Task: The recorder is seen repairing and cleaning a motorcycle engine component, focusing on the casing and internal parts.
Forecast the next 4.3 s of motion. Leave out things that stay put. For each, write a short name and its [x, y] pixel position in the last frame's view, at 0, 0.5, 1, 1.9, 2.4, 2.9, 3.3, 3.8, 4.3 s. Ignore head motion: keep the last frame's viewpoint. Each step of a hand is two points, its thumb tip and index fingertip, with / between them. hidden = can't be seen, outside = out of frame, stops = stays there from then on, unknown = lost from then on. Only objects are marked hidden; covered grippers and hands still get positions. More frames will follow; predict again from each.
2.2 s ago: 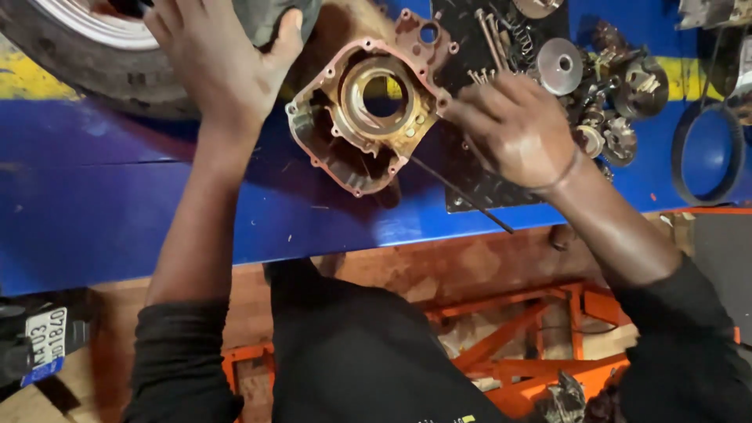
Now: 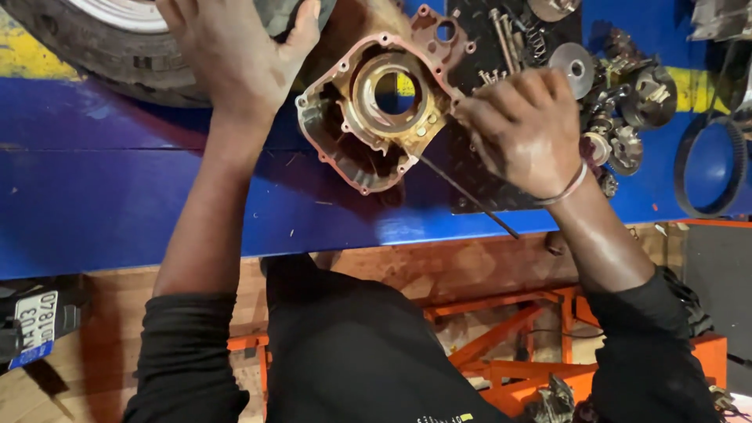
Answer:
right hand: [463, 118]/[469, 107] [469, 122]/[468, 107] [466, 101]/[464, 91] [463, 113]/[460, 101] [474, 125]/[469, 111] [412, 187]/[415, 180] [421, 181]/[427, 173] [431, 170]/[436, 162] [421, 180]/[427, 176]

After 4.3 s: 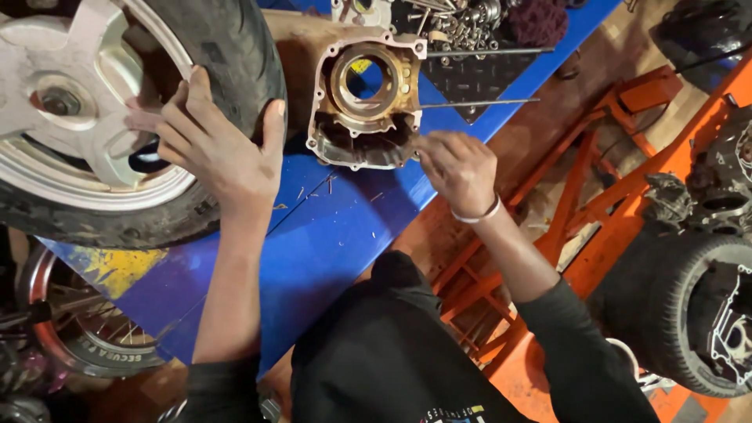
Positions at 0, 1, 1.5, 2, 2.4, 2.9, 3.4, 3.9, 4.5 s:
thin flat metal scraper blade: [411, 146] [422, 131] [423, 137] [421, 139] [422, 137] [412, 122] [413, 172] [408, 172] hidden
right hand: [420, 145]/[421, 139] [424, 131]/[427, 126] [425, 135]/[433, 135] [423, 137]/[430, 138] [422, 136]/[431, 138] [432, 123]/[423, 117] [419, 162]/[420, 161] [401, 169]/[405, 176] [394, 185]/[398, 186]

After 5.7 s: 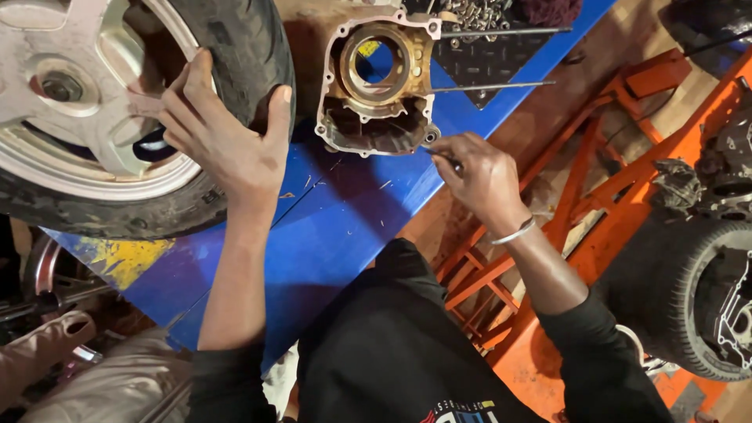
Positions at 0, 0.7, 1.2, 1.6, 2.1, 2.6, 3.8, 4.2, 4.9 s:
thin flat metal scraper blade: [437, 154] [403, 133] [411, 130] [434, 147] [426, 150] [432, 154] [402, 184] [417, 179] [399, 188]
right hand: [436, 160]/[435, 146] [425, 141]/[413, 133] [432, 141]/[420, 134] [421, 149]/[424, 145] [423, 153]/[427, 146] [425, 155]/[432, 148] [414, 157]/[422, 158] [419, 155]/[429, 154] [415, 159]/[422, 162]

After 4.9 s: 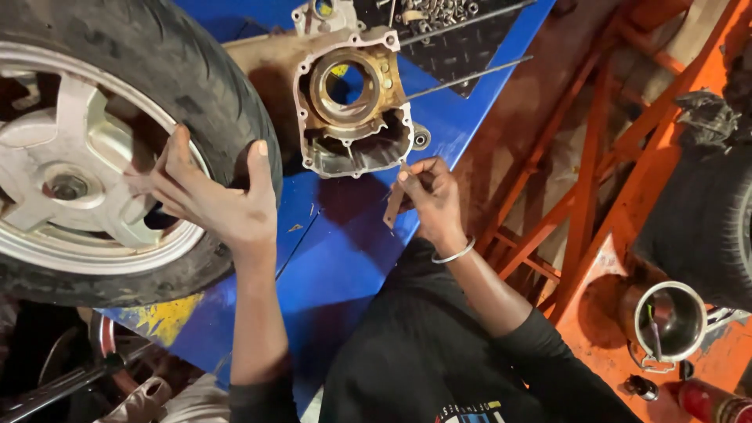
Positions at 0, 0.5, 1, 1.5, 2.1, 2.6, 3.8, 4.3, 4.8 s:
thin flat metal scraper blade: [395, 201] [380, 195] [411, 196] [402, 197] [422, 174] [406, 164] [391, 152] [392, 151] [427, 159]
left hand: [263, 140]/[179, 128] [264, 138]/[183, 132] [264, 140]/[184, 135] [267, 142]/[183, 133] [267, 143]/[185, 135] [266, 141]/[185, 134] [262, 140]/[187, 130] [258, 142]/[180, 133] [396, 209]/[383, 182]
right hand: [404, 170]/[413, 171] [401, 168]/[409, 169] [408, 169]/[415, 166] [405, 170]/[414, 170] [414, 172]/[416, 166] [408, 175]/[407, 162] [412, 163]/[413, 154] [409, 158]/[411, 150] [425, 167]/[426, 157]

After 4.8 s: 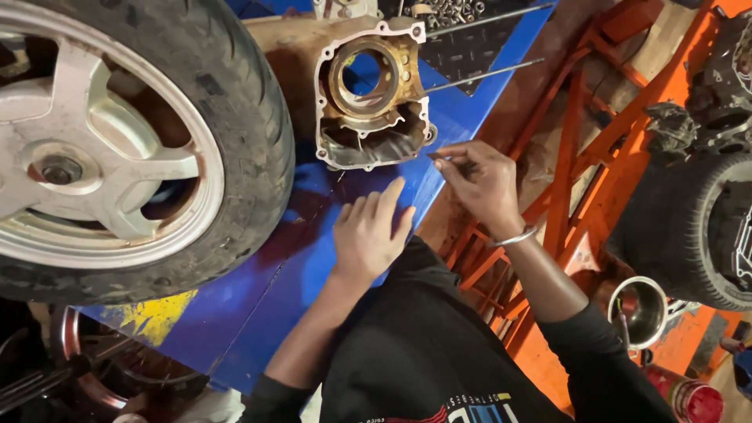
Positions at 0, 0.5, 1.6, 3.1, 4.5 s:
thin flat metal scraper blade: [439, 156] [417, 164] [410, 195] [416, 156] [337, 158]
left hand: [409, 207]/[398, 179] [387, 208]/[374, 196] [384, 202]/[376, 192] [428, 190]/[427, 183] [232, 215]/[234, 212]
right hand: [437, 164]/[438, 154] [412, 166]/[421, 160] [413, 170]/[424, 168] [417, 168]/[422, 156] [359, 168]/[350, 163]

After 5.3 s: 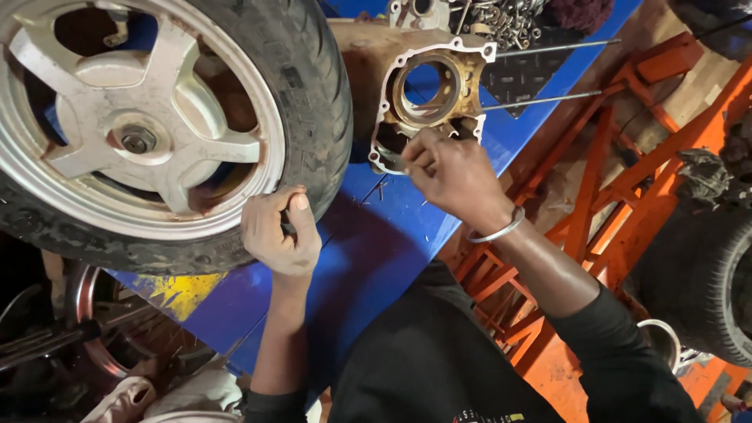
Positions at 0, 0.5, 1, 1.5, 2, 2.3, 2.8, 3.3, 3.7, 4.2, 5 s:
thin flat metal scraper blade: [394, 159] [379, 191] hidden hidden hidden hidden hidden hidden hidden hidden hidden
right hand: [408, 170]/[409, 159] [385, 191]/[391, 180] [386, 185]/[365, 170] [379, 91]/[386, 81] [384, 105]/[392, 91] [377, 92]/[385, 82] [382, 94]/[396, 83] [386, 106]/[399, 94] [388, 132]/[399, 128] [374, 50]/[345, 42] [379, 63]/[383, 39]

